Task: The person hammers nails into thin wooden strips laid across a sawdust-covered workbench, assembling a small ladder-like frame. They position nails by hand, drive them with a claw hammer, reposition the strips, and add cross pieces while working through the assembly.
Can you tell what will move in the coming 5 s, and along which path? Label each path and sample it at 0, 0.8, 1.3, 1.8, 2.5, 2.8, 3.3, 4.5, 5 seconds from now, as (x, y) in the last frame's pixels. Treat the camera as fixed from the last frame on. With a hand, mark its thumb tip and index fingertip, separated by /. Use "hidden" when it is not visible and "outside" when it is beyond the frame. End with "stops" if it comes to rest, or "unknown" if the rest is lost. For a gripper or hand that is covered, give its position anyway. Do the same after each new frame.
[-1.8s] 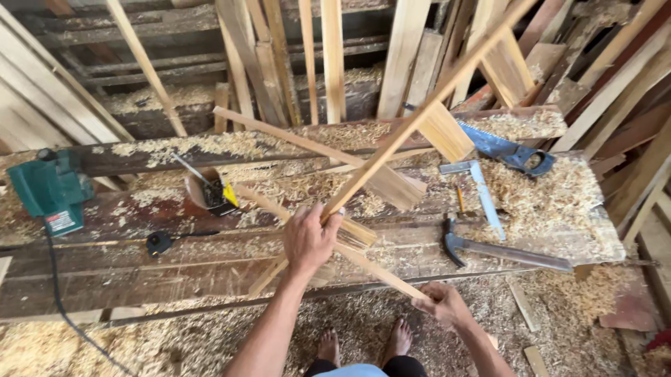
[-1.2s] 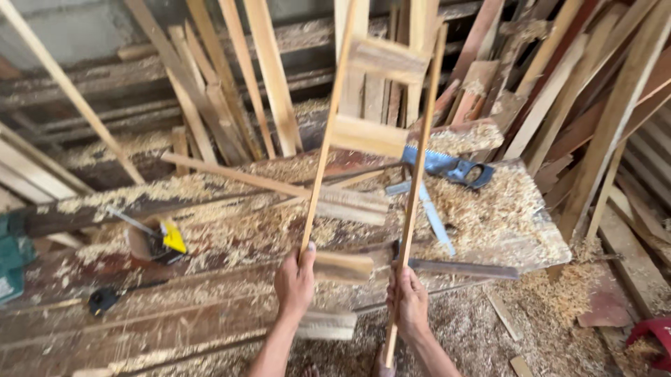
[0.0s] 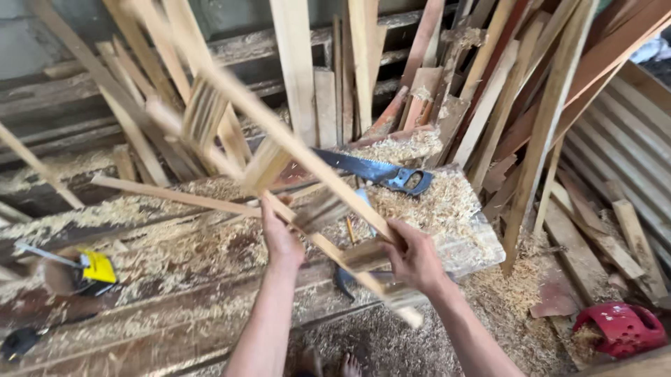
wooden rail with cross pieces (ladder frame): (288, 199) (370, 220) (364, 273) (361, 274) (341, 278) (339, 278) (360, 273) (368, 267) (367, 268)
thin wooden side rail strip: (304, 155) (365, 191) (355, 239) (363, 257) (343, 262) (350, 257) (362, 255) (369, 251) (368, 251)
claw hammer: (367, 279) (392, 276) (366, 270) (367, 197) (355, 215) stops
left hand: (266, 204)/(289, 202) (383, 295)/(379, 270) (328, 302)/(326, 283) (348, 214)/(344, 201) (400, 263)/(393, 245) (393, 254)/(383, 259) (401, 243)/(400, 235) (437, 240)/(430, 233) (439, 239)/(433, 236)
right hand: (386, 244)/(383, 226) (424, 225)/(419, 209) (415, 246)/(409, 244) (419, 261)/(411, 250) (413, 262)/(405, 251) (481, 234)/(488, 227) (461, 230)/(453, 229) (463, 225)/(451, 229) (465, 226)/(454, 230)

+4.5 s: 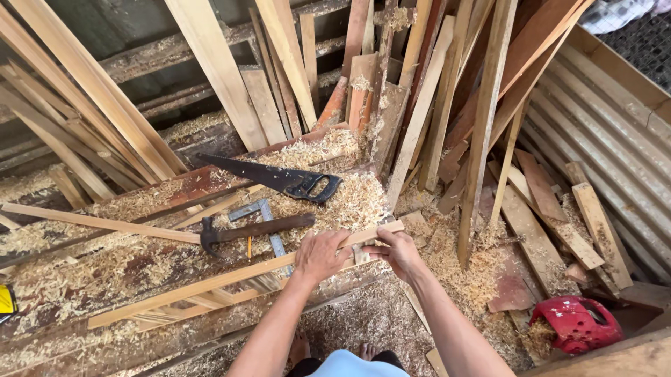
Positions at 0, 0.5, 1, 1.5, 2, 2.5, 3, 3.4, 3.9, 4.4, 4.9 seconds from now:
claw hammer: (252, 229) (252, 229) (252, 229) (252, 229) (252, 229) (252, 229) (252, 229) (252, 229) (263, 232) (302, 178) (442, 264)
left hand: (351, 248)/(346, 240) (356, 245)/(353, 241) (356, 250)/(352, 245) (362, 249)/(357, 245) (316, 204)/(332, 200) (349, 210)/(349, 202) (349, 222)/(353, 220) (367, 237)/(369, 223) (400, 251)/(402, 247) (384, 251)/(380, 243) (364, 237)/(371, 238)
right hand: (381, 229)/(371, 233) (387, 229)/(376, 234) (386, 234)/(376, 238) (357, 221)/(355, 225) (351, 228)/(350, 231) (361, 219)/(359, 226) (376, 210)/(364, 213) (351, 187)/(349, 191) (298, 236)/(293, 224) (342, 215)/(343, 196) (435, 275)/(435, 272)

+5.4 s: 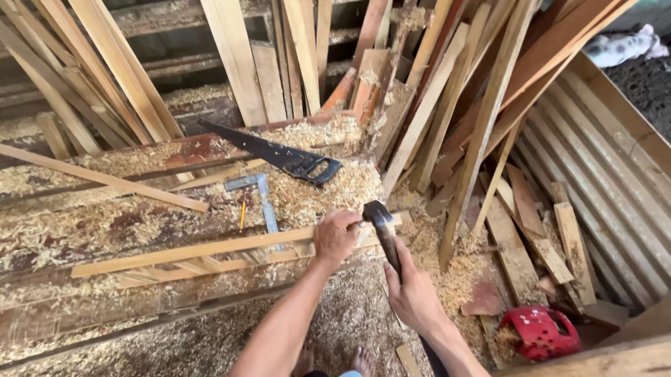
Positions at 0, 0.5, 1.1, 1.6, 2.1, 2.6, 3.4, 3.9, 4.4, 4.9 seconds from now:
wooden rail with cross pieces (ladder frame): (252, 258) (252, 258) (250, 258) (220, 266) (213, 267) (216, 265) (218, 267) (221, 267) (220, 270) (232, 265)
thin wooden side rail strip: (243, 243) (243, 243) (243, 243) (212, 251) (206, 252) (207, 252) (208, 251) (211, 251) (211, 249) (224, 250)
claw hammer: (396, 264) (404, 264) (411, 276) (379, 280) (372, 285) (369, 285) (383, 271) (353, 268) stops
left hand: (358, 218)/(362, 224) (363, 224)/(364, 226) (345, 230)/(347, 229) (313, 235)/(325, 230) (321, 234)/(316, 239) (319, 234)/(318, 236) (322, 234)/(320, 236) (328, 234)/(324, 233) (330, 233)/(322, 198) (327, 239)/(320, 197)
right hand: (389, 264)/(395, 233) (394, 264)/(401, 228) (402, 270)/(408, 243) (372, 276)/(378, 249) (371, 277)/(382, 249) (366, 278)/(372, 252) (383, 287)/(386, 254) (357, 271)/(362, 241) (358, 271)/(363, 266) (358, 263)/(368, 255)

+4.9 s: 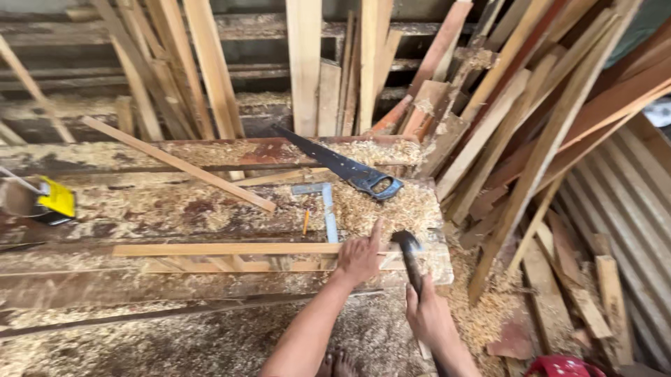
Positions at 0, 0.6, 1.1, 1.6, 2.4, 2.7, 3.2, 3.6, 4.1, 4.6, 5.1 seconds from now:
wooden rail with cross pieces (ladder frame): (278, 264) (279, 264) (307, 263) (279, 265) stops
thin wooden side rail strip: (273, 248) (271, 249) (312, 245) (273, 251) stops
claw hammer: (416, 283) (412, 261) (324, 216) (229, 204) (163, 205) (164, 204) (176, 207) (186, 212) (275, 234) (458, 280) (428, 250)
handful of small nails: hidden hidden hidden hidden hidden hidden (76, 200) (100, 194) (235, 196) (352, 224) (418, 228)
left hand: (375, 254)/(376, 212) (330, 249)/(324, 252) (315, 239)/(300, 241) (177, 215)/(184, 216) (116, 215)/(119, 220) (112, 218)/(113, 220) (89, 207)/(91, 208) (100, 193)/(99, 194) (229, 195)/(232, 196) (348, 221)/(348, 223) (413, 229)/(413, 225)
right hand: (413, 282)/(420, 275) (405, 259)/(409, 269) (321, 222)/(324, 229) (227, 220)/(234, 223) (170, 234)/(183, 231) (167, 231)/(178, 228) (176, 232)/(188, 231) (184, 230)/(194, 233) (268, 234)/(272, 238) (448, 266)/(452, 268) (419, 265)/(430, 252)

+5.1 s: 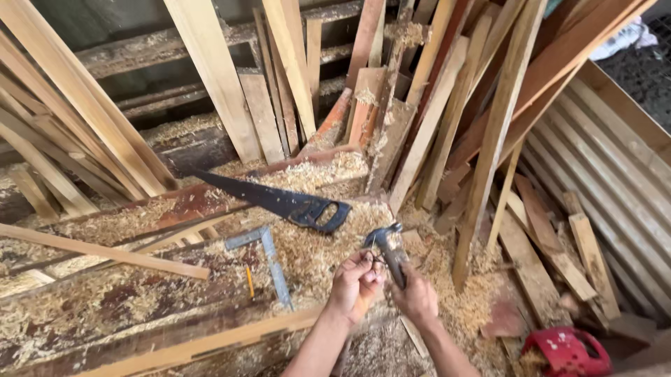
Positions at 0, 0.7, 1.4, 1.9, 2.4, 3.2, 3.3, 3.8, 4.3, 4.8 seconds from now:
wooden rail with cross pieces (ladder frame): (246, 351) (246, 351) (246, 351) (246, 351) (246, 351) (246, 351) (246, 351) (246, 351) (246, 351) (217, 347)
thin wooden side rail strip: (241, 335) (241, 335) (241, 335) (241, 335) (241, 335) (241, 335) (241, 335) (241, 335) (241, 335) (207, 331)
claw hammer: (396, 267) (390, 268) (390, 268) (390, 268) (390, 268) (394, 264) (398, 266) (402, 307) (382, 355) (399, 350)
handful of small nails: (375, 259) (418, 278) (383, 317) (362, 324) (349, 350) (310, 300) (311, 292) (326, 290) hidden hidden
left hand: (370, 261)/(370, 257) (413, 272)/(411, 268) (356, 292)/(378, 275) (370, 314)/(372, 316) (342, 320)/(349, 335) (320, 293)/(324, 290) (322, 290)/(326, 287) (334, 290)/(338, 290) (333, 285)/(339, 287) (325, 280)/(336, 277)
right hand: (392, 284)/(401, 265) (423, 258)/(408, 254) (413, 303)/(400, 300) (401, 343)/(397, 348) (401, 321)/(397, 327) (404, 304)/(413, 277) (413, 301)/(416, 279) (387, 339)/(393, 332) (378, 367)/(379, 333) outside/(397, 341)

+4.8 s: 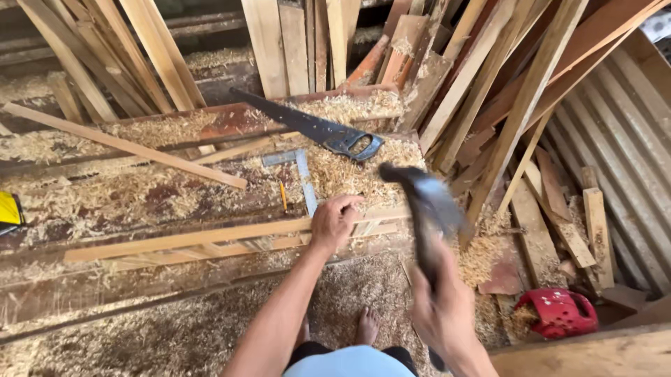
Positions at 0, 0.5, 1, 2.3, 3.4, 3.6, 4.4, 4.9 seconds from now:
claw hammer: (430, 246) (485, 261) (400, 258) (357, 203) (352, 212) (352, 209) (380, 231) (384, 265)
handful of small nails: hidden hidden hidden hidden (335, 221) (331, 222) (312, 223) hidden
left hand: (351, 205)/(361, 205) (342, 199)/(354, 191) (337, 194)/(349, 190) (338, 205)/(352, 191) (321, 203)/(349, 198) (330, 201)/(357, 200) (308, 206)/(313, 216) (353, 263)/(355, 258)
right hand: (420, 267)/(429, 237) (434, 274)/(435, 268) (400, 258)/(404, 254) (341, 218)/(353, 204) (337, 225)/(348, 216) (339, 221)/(348, 214) (360, 242)/(371, 238) (367, 276)/(376, 277)

